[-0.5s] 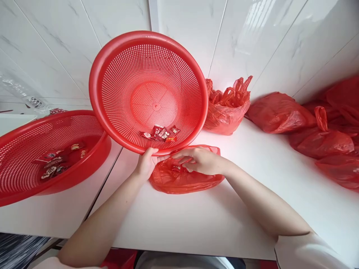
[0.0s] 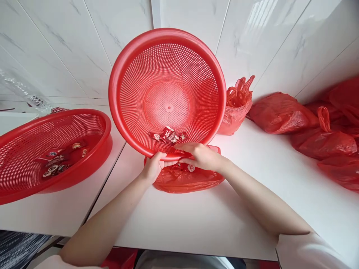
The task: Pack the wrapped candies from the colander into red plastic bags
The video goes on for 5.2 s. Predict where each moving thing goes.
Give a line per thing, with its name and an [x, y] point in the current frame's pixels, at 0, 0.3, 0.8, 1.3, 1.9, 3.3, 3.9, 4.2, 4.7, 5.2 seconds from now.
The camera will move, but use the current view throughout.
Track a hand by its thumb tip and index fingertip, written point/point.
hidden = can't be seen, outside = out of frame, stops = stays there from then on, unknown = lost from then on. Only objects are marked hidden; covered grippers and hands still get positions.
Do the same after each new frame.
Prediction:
large red plastic colander: [167, 95] [157, 97] [156, 96] [157, 96] [182, 91] [167, 93] [171, 93] [161, 88] [159, 89] [156, 89]
orange-red wrapped candy: [178, 146] [182, 144] [176, 162] [170, 181] hidden hidden hidden hidden hidden hidden
dark red wrapped candy: [183, 137] [180, 134] [180, 133] [180, 133] [183, 141] [183, 168] [183, 168] [183, 168] [183, 168] hidden
red and white wrapped candy: [173, 137] [170, 136] [170, 135] [170, 136] [175, 140] [172, 142] [185, 141] [185, 142] [183, 149] [190, 164]
dark red candy packet with white lettering: [167, 133] [163, 133] [163, 133] [164, 133] [171, 134] [167, 134] [174, 139] [171, 135] stops
left hand: [168, 154]/[171, 150] [163, 149]/[169, 146] [162, 149]/[168, 146] [163, 149]/[170, 146] [168, 156]/[173, 149] [166, 153]/[170, 148] [166, 153]/[172, 148] [163, 150]/[168, 145] stops
right hand: [180, 161]/[173, 149] [185, 150]/[181, 149] [183, 153]/[180, 152] [183, 153]/[174, 158] [183, 157]/[179, 140] [188, 147]/[183, 147] [186, 147]/[181, 143] [189, 148]/[182, 139] [189, 155]/[184, 151] [194, 141]/[193, 145]

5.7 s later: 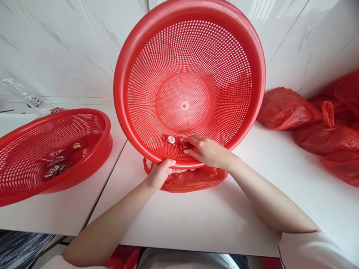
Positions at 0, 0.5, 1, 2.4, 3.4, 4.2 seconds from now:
large red plastic colander: [188, 84] [154, 84] [152, 87] [133, 74] outside outside
smaller red plastic colander: [54, 155] [54, 155] [54, 155] [54, 155] [54, 155] [127, 116]
dark red candy packet with white lettering: [187, 145] [192, 141] [186, 158] [190, 188] stops
red candy with round white label: [171, 140] [157, 133] [156, 133] [189, 163] [189, 183] [189, 183]
left hand: [177, 160]/[181, 149] [161, 147]/[167, 144] [159, 145]/[165, 141] [153, 142]/[156, 140] [131, 160]/[118, 137] [124, 142]/[123, 135]
right hand: [186, 152]/[183, 144] [192, 141]/[189, 144] [191, 162]/[183, 159] [191, 158]/[190, 160] [234, 110]/[251, 97] [266, 94]/[286, 83]

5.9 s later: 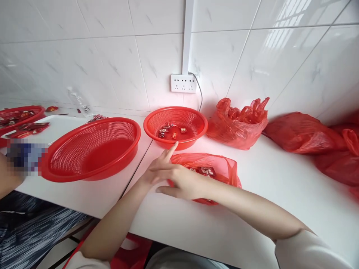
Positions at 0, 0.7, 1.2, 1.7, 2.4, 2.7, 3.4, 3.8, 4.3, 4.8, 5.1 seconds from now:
red plastic bag: [210, 172] [208, 174] [222, 152] [215, 143] [222, 165] [207, 159] [213, 160] [210, 157] [204, 155] [210, 157] [211, 154]
left hand: [177, 165]/[176, 147] [176, 170]/[173, 171] [175, 118]/[177, 110] [185, 106]/[182, 88] [202, 126]/[204, 109] [183, 115]/[181, 101] [226, 150]/[226, 141] [212, 130]/[217, 137] [202, 123]/[214, 125] [214, 128]/[220, 138] [205, 123]/[213, 123]
right hand: [159, 191]/[149, 187] [239, 175]/[235, 176] [263, 137]/[253, 133] [266, 113]/[258, 121] [262, 121]/[240, 132] unknown

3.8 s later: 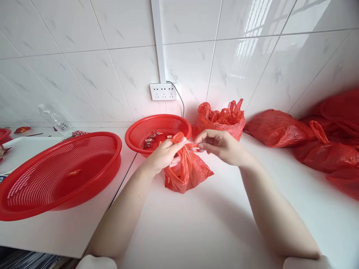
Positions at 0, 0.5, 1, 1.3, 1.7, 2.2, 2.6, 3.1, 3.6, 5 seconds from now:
red plastic bag: [186, 169] [182, 167] [185, 170] [186, 166] [196, 171] [187, 164] [185, 166] [187, 167] [202, 154] hidden
left hand: [188, 139]/[195, 146] [179, 133]/[192, 133] [187, 138]/[196, 146] [179, 134]/[188, 132] [196, 147]/[196, 144] [191, 153]/[195, 149] [179, 143]/[188, 140] [188, 143]/[191, 156] [181, 143]/[170, 156] [184, 160]/[182, 165]
right hand: [202, 147]/[197, 146] [208, 167]/[203, 168] [190, 160]/[179, 137] [187, 164]/[183, 159] [193, 159]/[193, 161] [191, 152]/[195, 151] [191, 156]/[188, 149] [201, 140]/[199, 139] [245, 115]/[235, 131] [279, 136]/[277, 136]

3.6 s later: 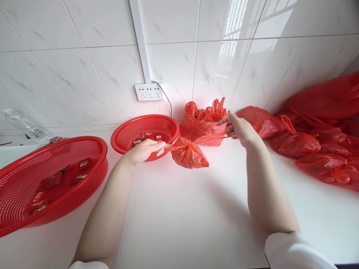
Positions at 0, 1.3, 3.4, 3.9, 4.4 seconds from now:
red plastic bag: hidden hidden hidden [286, 81] [189, 139]
left hand: [167, 143]/[157, 157] [171, 159]/[170, 165] [215, 133]/[205, 119] unknown
right hand: [224, 114]/[218, 129] [255, 132]/[254, 132] unknown

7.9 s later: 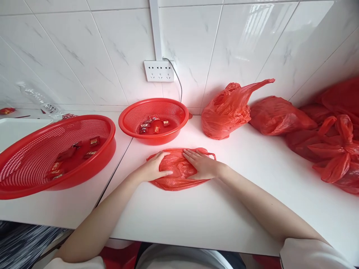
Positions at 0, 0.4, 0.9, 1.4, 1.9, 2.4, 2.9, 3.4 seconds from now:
smaller red plastic colander: [154, 120] [153, 120] [159, 115] [170, 119] [173, 118] [176, 117] [174, 117] [172, 118]
orange and gold wrapped candy: [156, 129] [156, 129] [160, 124] [167, 133] [173, 143] [179, 153] [182, 135] [187, 141]
left hand: [172, 173]/[172, 155] [151, 135]/[161, 142] [159, 150]/[162, 146] [168, 158]/[176, 155] [166, 157]/[175, 153] stops
right hand: [186, 180]/[182, 154] [187, 180]/[183, 154] [189, 141]/[183, 133] [188, 147]/[185, 147] [179, 164]/[173, 153] [180, 152]/[174, 146] [184, 134]/[181, 129] [189, 143]/[194, 143]

